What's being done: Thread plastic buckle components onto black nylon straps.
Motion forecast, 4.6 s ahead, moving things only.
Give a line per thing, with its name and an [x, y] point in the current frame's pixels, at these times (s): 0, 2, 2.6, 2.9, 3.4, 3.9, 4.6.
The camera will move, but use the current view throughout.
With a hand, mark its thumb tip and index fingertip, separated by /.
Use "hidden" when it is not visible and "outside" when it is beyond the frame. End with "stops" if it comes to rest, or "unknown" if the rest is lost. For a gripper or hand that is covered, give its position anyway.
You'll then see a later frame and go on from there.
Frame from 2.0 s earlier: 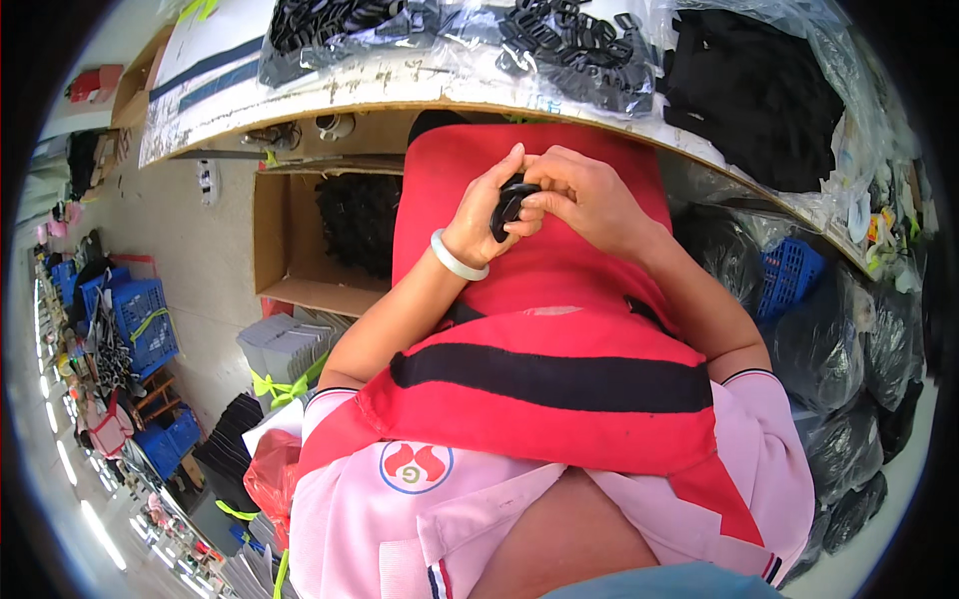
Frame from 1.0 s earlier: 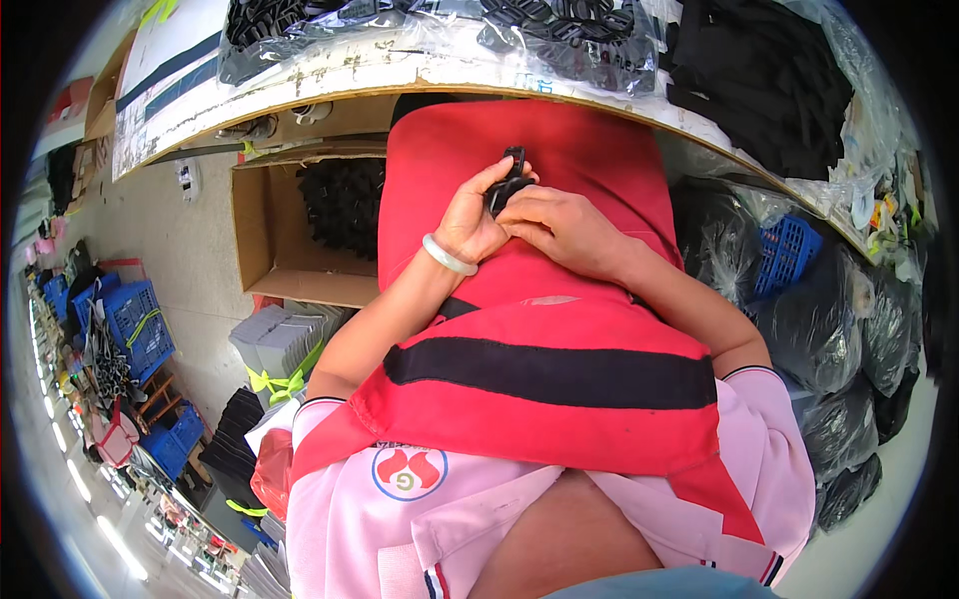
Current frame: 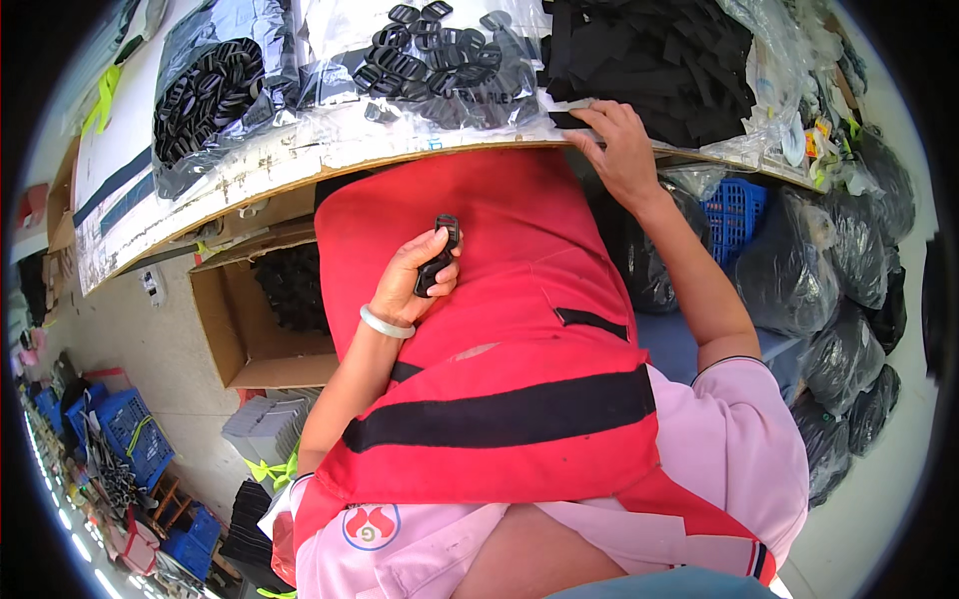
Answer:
handful of black plastic buckles: [436, 261] [417, 260] [399, 250] [398, 252] [386, 266] [399, 300] [288, 360]
black nylon strap: [569, 120] [471, 250] [438, 229] [447, 244] [433, 240] [432, 261] hidden
black plastic buckle: hidden [432, 213] [423, 217] [427, 222] [422, 225] [449, 293] hidden
left hand: [438, 230]/[456, 237] [412, 217]/[430, 223] [418, 223]/[422, 215] [422, 230]/[422, 220] [421, 240]/[418, 227] [432, 300]/[440, 289] [261, 332]/[277, 305]
right hand: [575, 136]/[580, 116] [442, 214]/[436, 214] [445, 233]/[434, 223] [448, 234]/[453, 228] [439, 221]/[437, 210] [439, 236]/[438, 241] [390, 293]/[380, 285]

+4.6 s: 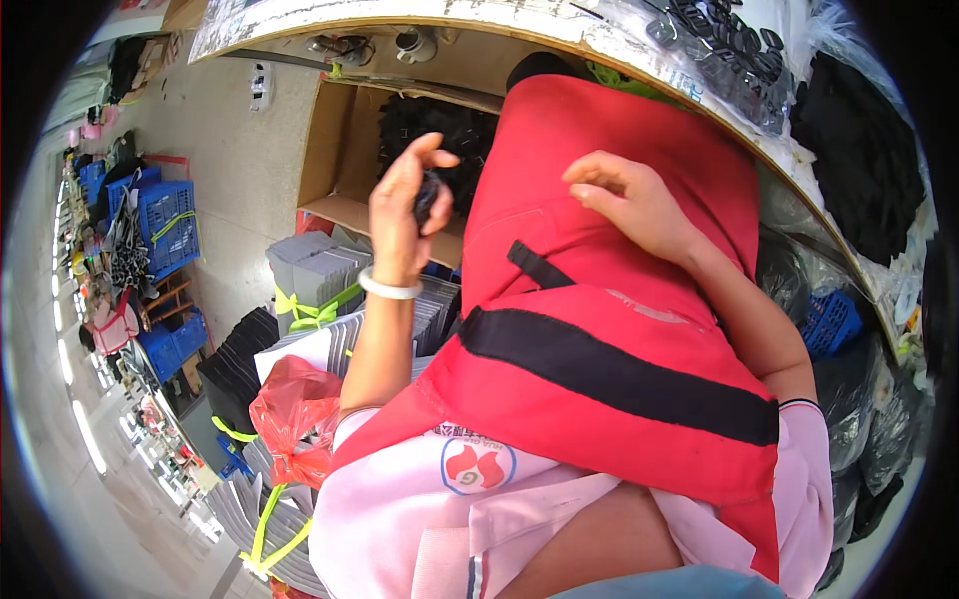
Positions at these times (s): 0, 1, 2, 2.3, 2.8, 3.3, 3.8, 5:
handful of black plastic buckles: [426, 198] [580, 190] [660, 213] [631, 202] [594, 151] [592, 147] [584, 144] [585, 171]
black nylon strap: hidden hidden [725, 126] [846, 161] [679, 212] [682, 202] [668, 191] [646, 186]
black nylon strap: hidden hidden hidden [675, 162] [602, 92] [597, 82] [586, 90] [580, 115]
black plastic buckle: hidden hidden [699, 238] [676, 221] [640, 133] [644, 123] [627, 123] [630, 139]
left hand: [415, 153]/[444, 137] [585, 156]/[598, 171] [687, 233]/[696, 232] [659, 215]/[663, 218] [637, 149]/[639, 132] [634, 142]/[633, 120] [623, 145]/[623, 128] [608, 140]/[618, 133]
right hand: [579, 191]/[569, 178] [804, 148]/[805, 135] [750, 82]/[733, 67] [852, 97]/[846, 97] [668, 156]/[662, 167] [671, 141]/[665, 151] [660, 143]/[652, 131] [646, 148]/[638, 142]

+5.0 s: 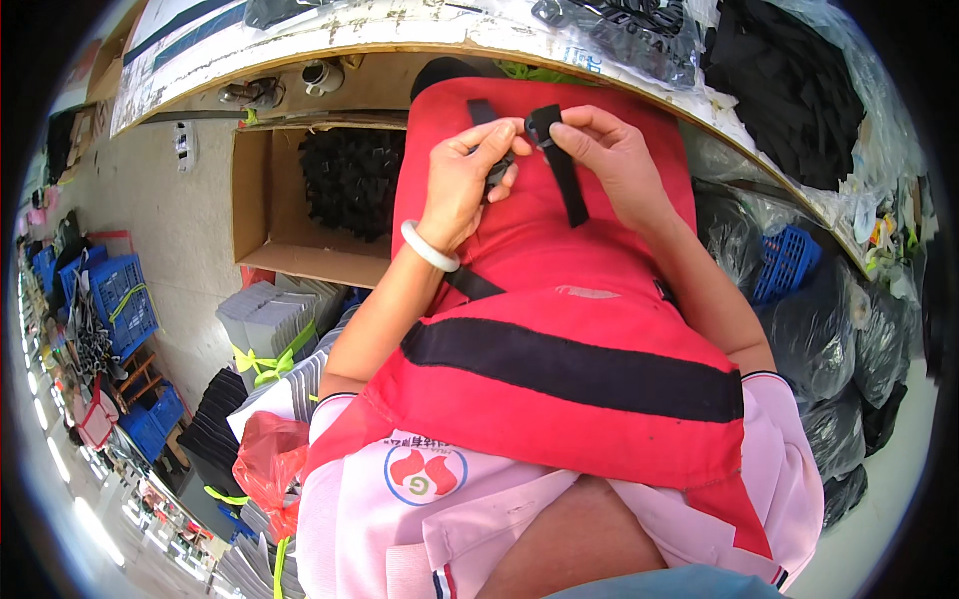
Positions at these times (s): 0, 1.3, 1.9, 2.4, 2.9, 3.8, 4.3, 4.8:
handful of black plastic buckles: [498, 171] [476, 182] [469, 213] [456, 237] [461, 184] [458, 166] [465, 175] [461, 163]
black nylon strap: [563, 172] [534, 186] [541, 184] [351, 134] hidden hidden hidden hidden
black nylon strap: [482, 115] [467, 107] [464, 139] [427, 169] [524, 118] [555, 193] [543, 187] [527, 153]
black plastic buckle: [538, 129] [540, 171] [539, 208] [344, 183] hidden hidden hidden hidden
left hand: [515, 134]/[525, 125] [521, 174]/[528, 161] [517, 209]/[528, 198] [470, 200]/[481, 194] [494, 189]/[459, 107] [495, 149]/[503, 148] [501, 156]/[497, 140] [493, 141]/[501, 138]
right hand: [556, 134]/[547, 129] [557, 160]/[548, 170] [558, 157]/[559, 162] [405, 109]/[402, 79] [515, 119]/[513, 126] [535, 148]/[538, 168] [534, 131]/[528, 144] [530, 127]/[521, 133]

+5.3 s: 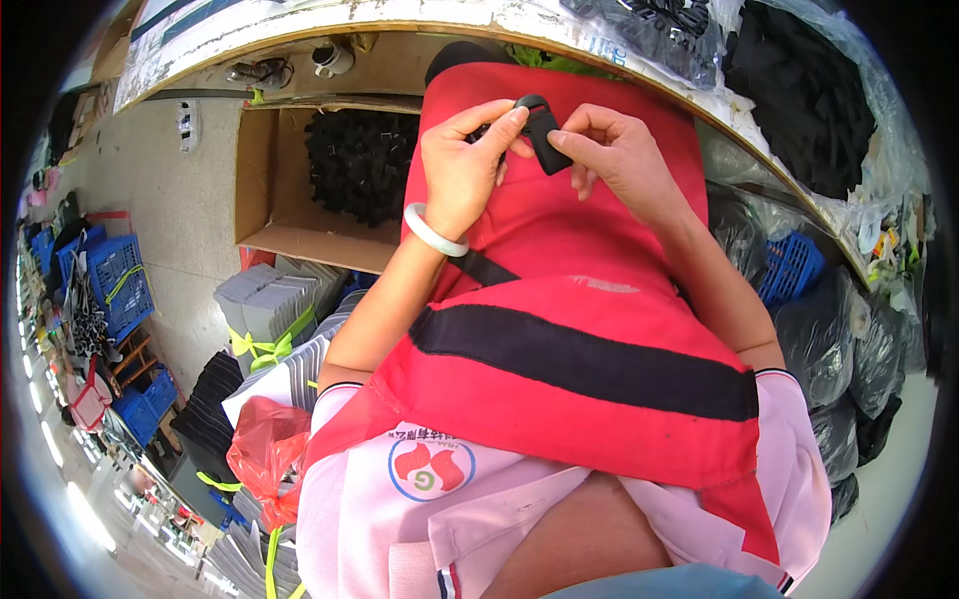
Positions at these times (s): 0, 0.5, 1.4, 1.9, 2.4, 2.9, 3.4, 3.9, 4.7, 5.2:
handful of black plastic buckles: [477, 135] hidden hidden hidden [513, 179] [533, 166] hidden hidden [526, 160] [511, 130]
black nylon strap: [548, 144] [528, 158] [527, 183] hidden hidden hidden hidden hidden hidden hidden
black nylon strap: hidden hidden hidden hidden hidden hidden hidden [635, 182] [587, 148] [585, 147]
black plastic buckle: [530, 108] [532, 138] [535, 185] hidden hidden hidden hidden hidden hidden hidden
black plastic buckle: hidden hidden hidden hidden hidden [568, 178] [568, 149] [586, 108] [569, 123] [569, 114]
left hand: [518, 116]/[523, 109] [511, 140]/[521, 126] [514, 184]/[528, 174] [387, 166]/[381, 126] [502, 110]/[539, 122] [565, 171]/[567, 175] [567, 148]/[569, 151] [580, 125]/[581, 115] [558, 113]/[567, 116] [564, 120]/[564, 110]
right hand: [556, 133]/[561, 148] [556, 123]/[550, 139] [550, 152]/[549, 151] [487, 176]/[475, 164] [535, 165]/[535, 167] [608, 159]/[607, 153] [772, 82]/[776, 74] [613, 126]/[606, 140] [589, 117]/[575, 111] [588, 139]/[598, 160]

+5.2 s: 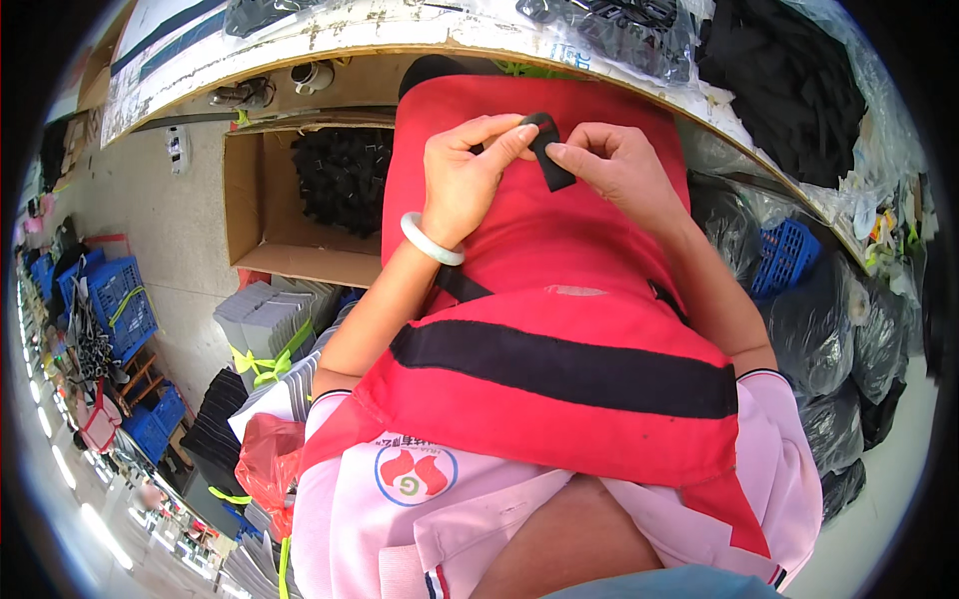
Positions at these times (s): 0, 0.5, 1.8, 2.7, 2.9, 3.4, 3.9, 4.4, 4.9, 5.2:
handful of black plastic buckles: [477, 148] [473, 176] [435, 168] [466, 153] [464, 154] [475, 164] [485, 173] [473, 161] hidden hidden
black nylon strap: [553, 159] [537, 172] hidden hidden hidden hidden hidden hidden hidden hidden
black nylon strap: hidden hidden hidden [554, 166] [568, 189] [553, 173] [536, 141] [525, 143] [523, 165] [523, 169]
black plastic buckle: [535, 126] [540, 165] hidden hidden hidden hidden hidden hidden hidden hidden
black plastic buckle: hidden hidden [452, 155] [502, 124] [510, 125] [512, 130] [511, 130] [527, 137] [527, 180] [527, 188]
left hand: [529, 133]/[530, 122] [526, 177]/[534, 160] [459, 161]/[462, 144] [508, 144]/[514, 135] [508, 145]/[507, 143] [506, 153]/[504, 139] [503, 130]/[517, 132] [516, 147]/[518, 132] [514, 185]/[522, 173] [512, 192]/[520, 181]
right hand: [555, 152]/[567, 171] [555, 145]/[553, 152] [771, 85]/[772, 76] [542, 124]/[527, 126] [540, 138]/[539, 150] [534, 129]/[525, 129] [546, 142]/[540, 133] [539, 141]/[543, 135] [539, 156]/[536, 155] [542, 145]/[544, 148]

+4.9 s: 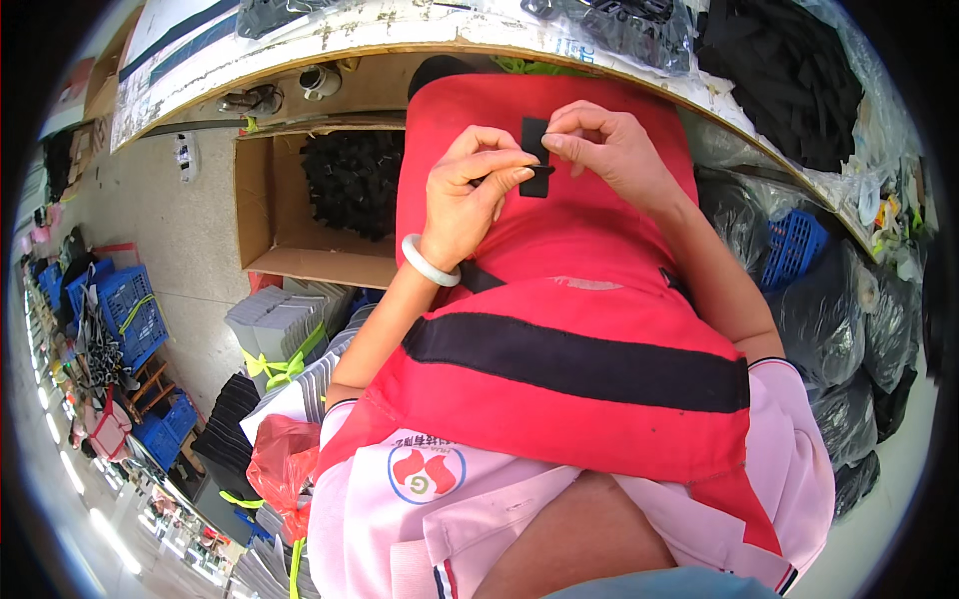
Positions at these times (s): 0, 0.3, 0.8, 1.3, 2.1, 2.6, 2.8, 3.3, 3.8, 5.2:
black nylon strap: hidden hidden hidden hidden [574, 175] [561, 171] [575, 166] [559, 195] [593, 157] [471, 237]
black plastic buckle: hidden hidden hidden [465, 146] [518, 111] [514, 122] [533, 122] [527, 141] [579, 126] [475, 230]
left hand: [526, 175]/[533, 163] [524, 181]/[531, 170] [317, 218]/[315, 201] [472, 150]/[474, 139] [524, 137]/[530, 133] [522, 144]/[522, 138] [529, 145]/[527, 140] [503, 132]/[522, 141] [569, 130]/[574, 121] [459, 228]/[470, 219]
right hand: [549, 146]/[545, 146] [551, 136]/[553, 139] [617, 112]/[620, 103] [750, 38]/[752, 34] [550, 129]/[547, 143] [545, 123]/[541, 137] [557, 117]/[550, 129] [553, 148]/[548, 136] [606, 149]/[607, 162] [516, 178]/[518, 166]

